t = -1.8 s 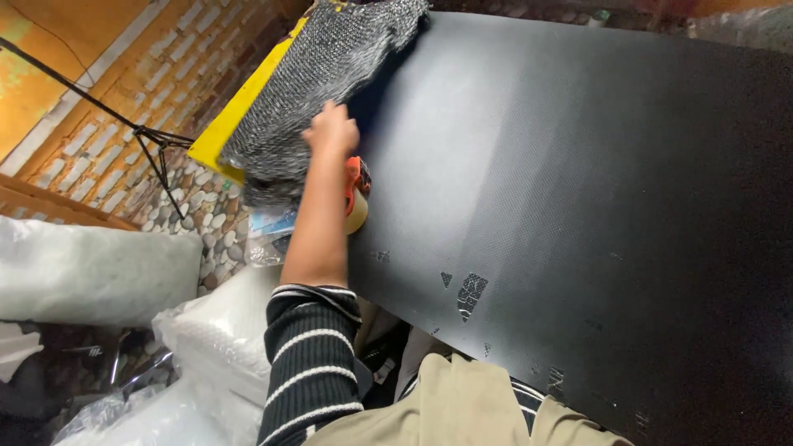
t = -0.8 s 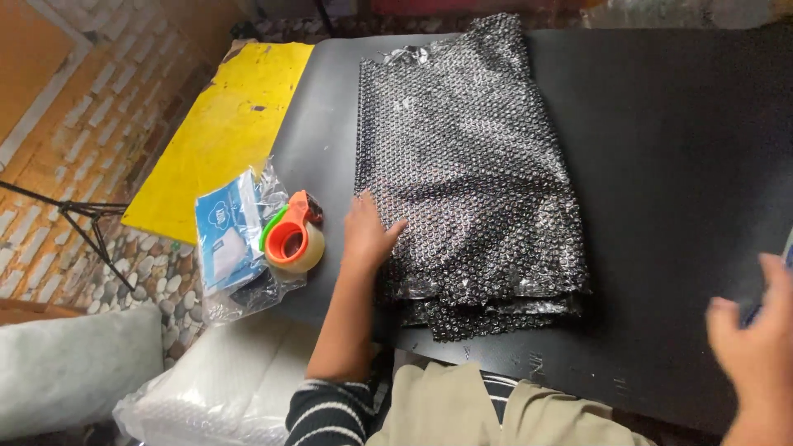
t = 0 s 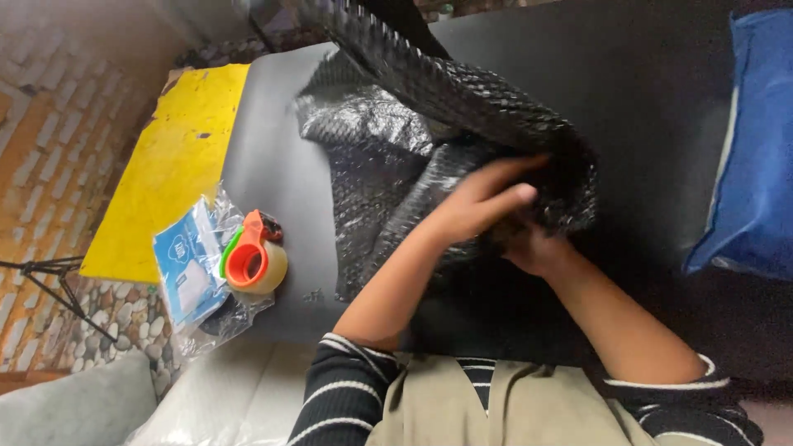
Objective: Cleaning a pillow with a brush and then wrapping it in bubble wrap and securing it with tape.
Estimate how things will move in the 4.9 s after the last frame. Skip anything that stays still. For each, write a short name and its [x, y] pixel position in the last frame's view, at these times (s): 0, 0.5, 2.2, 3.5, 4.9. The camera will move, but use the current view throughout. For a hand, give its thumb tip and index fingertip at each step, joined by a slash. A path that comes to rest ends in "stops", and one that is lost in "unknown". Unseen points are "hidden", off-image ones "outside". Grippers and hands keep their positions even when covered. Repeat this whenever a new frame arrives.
black bubble wrap sheet: [440, 142] [514, 152] [541, 123] [420, 138] [443, 184]
left hand: [532, 195]/[538, 162] [424, 209]/[383, 170] [359, 189]/[329, 170] [178, 164]/[147, 112] [424, 226]/[424, 190]
right hand: [494, 190]/[504, 197] [616, 174]/[598, 179] outside/[786, 114] [551, 256]/[546, 202] [654, 147]/[700, 135]

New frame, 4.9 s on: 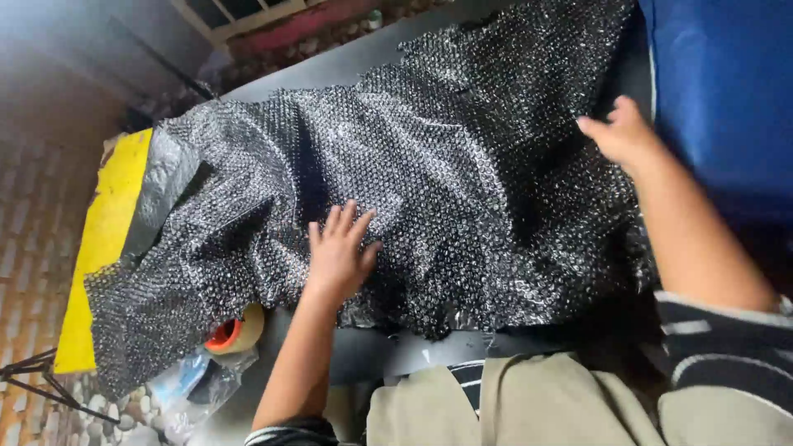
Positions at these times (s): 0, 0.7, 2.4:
black bubble wrap sheet: [390, 198] [378, 186] [398, 202]
pillow in blue fabric bag: [725, 99] [725, 99] outside
left hand: [380, 244]/[372, 208] [378, 258]/[360, 213] [623, 284]/[638, 222]
right hand: [580, 120]/[620, 99] [559, 41]/[624, 10] [761, 89]/[764, 79]

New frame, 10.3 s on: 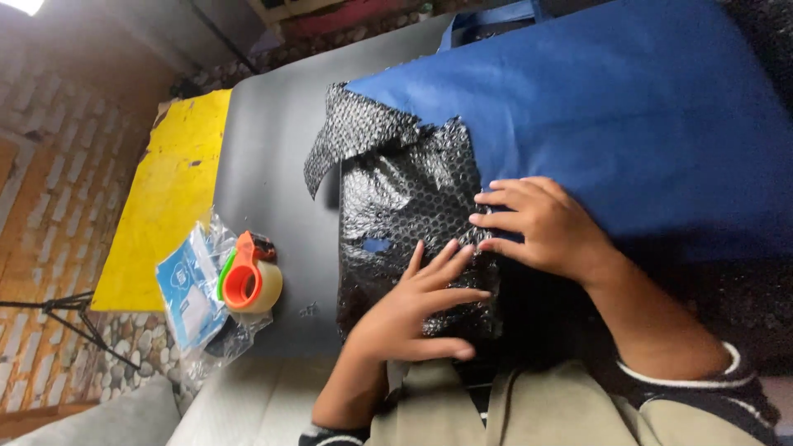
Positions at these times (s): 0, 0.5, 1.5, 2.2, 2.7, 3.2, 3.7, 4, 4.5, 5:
black bubble wrap sheet: [406, 204] [412, 207] [407, 234] [400, 214] [399, 193] [405, 178] [392, 181] [390, 177] [413, 160] [429, 182]
pillow in blue fabric bag: [576, 142] [576, 142] [591, 164] [577, 140] [595, 134] stops
left hand: [474, 360]/[482, 301] [354, 248]/[343, 217] [380, 282]/[349, 234] [331, 210]/[343, 197] [367, 65]/[366, 57] [387, 34]/[378, 38] [304, 58]/[313, 68] [301, 44]/[301, 52] [416, 184]/[392, 115] [433, 187]/[409, 121]
right hand: [479, 245]/[477, 223] [487, 270]/[477, 223] [491, 287]/[481, 239] [477, 260]/[481, 224] [477, 250]/[471, 214] [474, 239]/[470, 208] [476, 239]/[470, 207] [481, 237]/[476, 206] [535, 242]/[531, 204] outside

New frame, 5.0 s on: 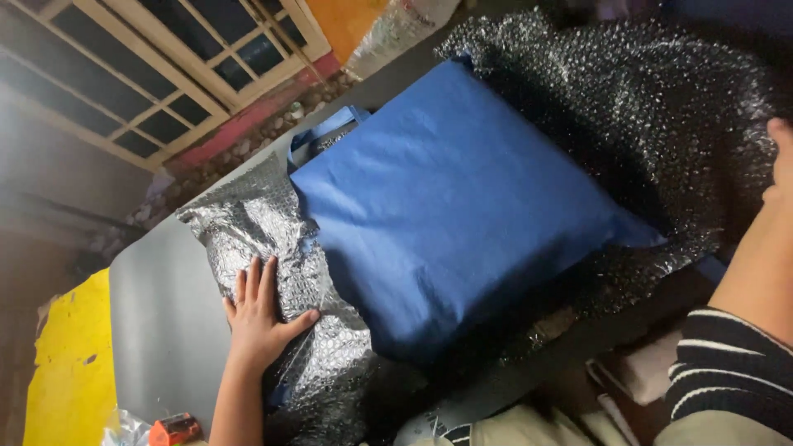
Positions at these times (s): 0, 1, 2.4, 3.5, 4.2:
black bubble wrap sheet: [316, 304] [432, 278] [390, 282] [393, 267] [395, 271]
left hand: [317, 312]/[274, 257] [321, 313]/[280, 246] [346, 295]/[295, 237] [359, 283]/[314, 223] [351, 270]/[334, 229]
right hand: [774, 111]/outside [491, 385]/[466, 362] [336, 275]/[332, 245] [378, 267]/[339, 221] [382, 256]/[356, 230]

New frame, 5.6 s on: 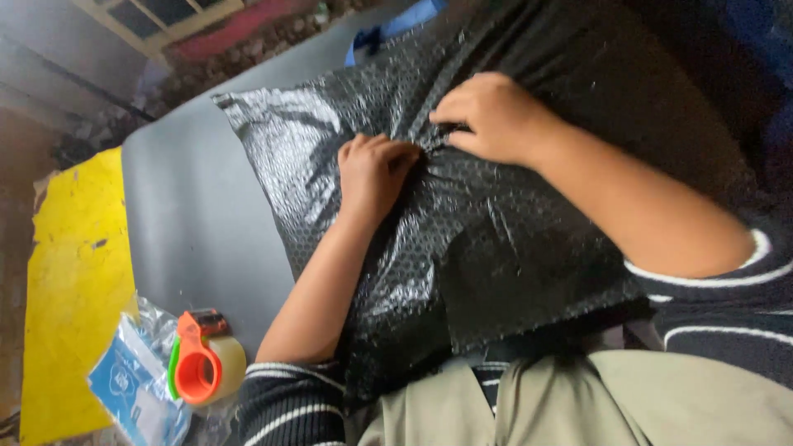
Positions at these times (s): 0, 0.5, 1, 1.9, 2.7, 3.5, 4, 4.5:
black bubble wrap sheet: [477, 192] [476, 205] [479, 202] [469, 194] [462, 176] stops
right hand: [446, 142]/[432, 119] [439, 349]/[432, 347] [458, 340]/[474, 346] [478, 126]/[470, 131] [457, 115]/[457, 115] [461, 128]/[459, 128] [471, 124]/[478, 126] [468, 127]/[475, 128]

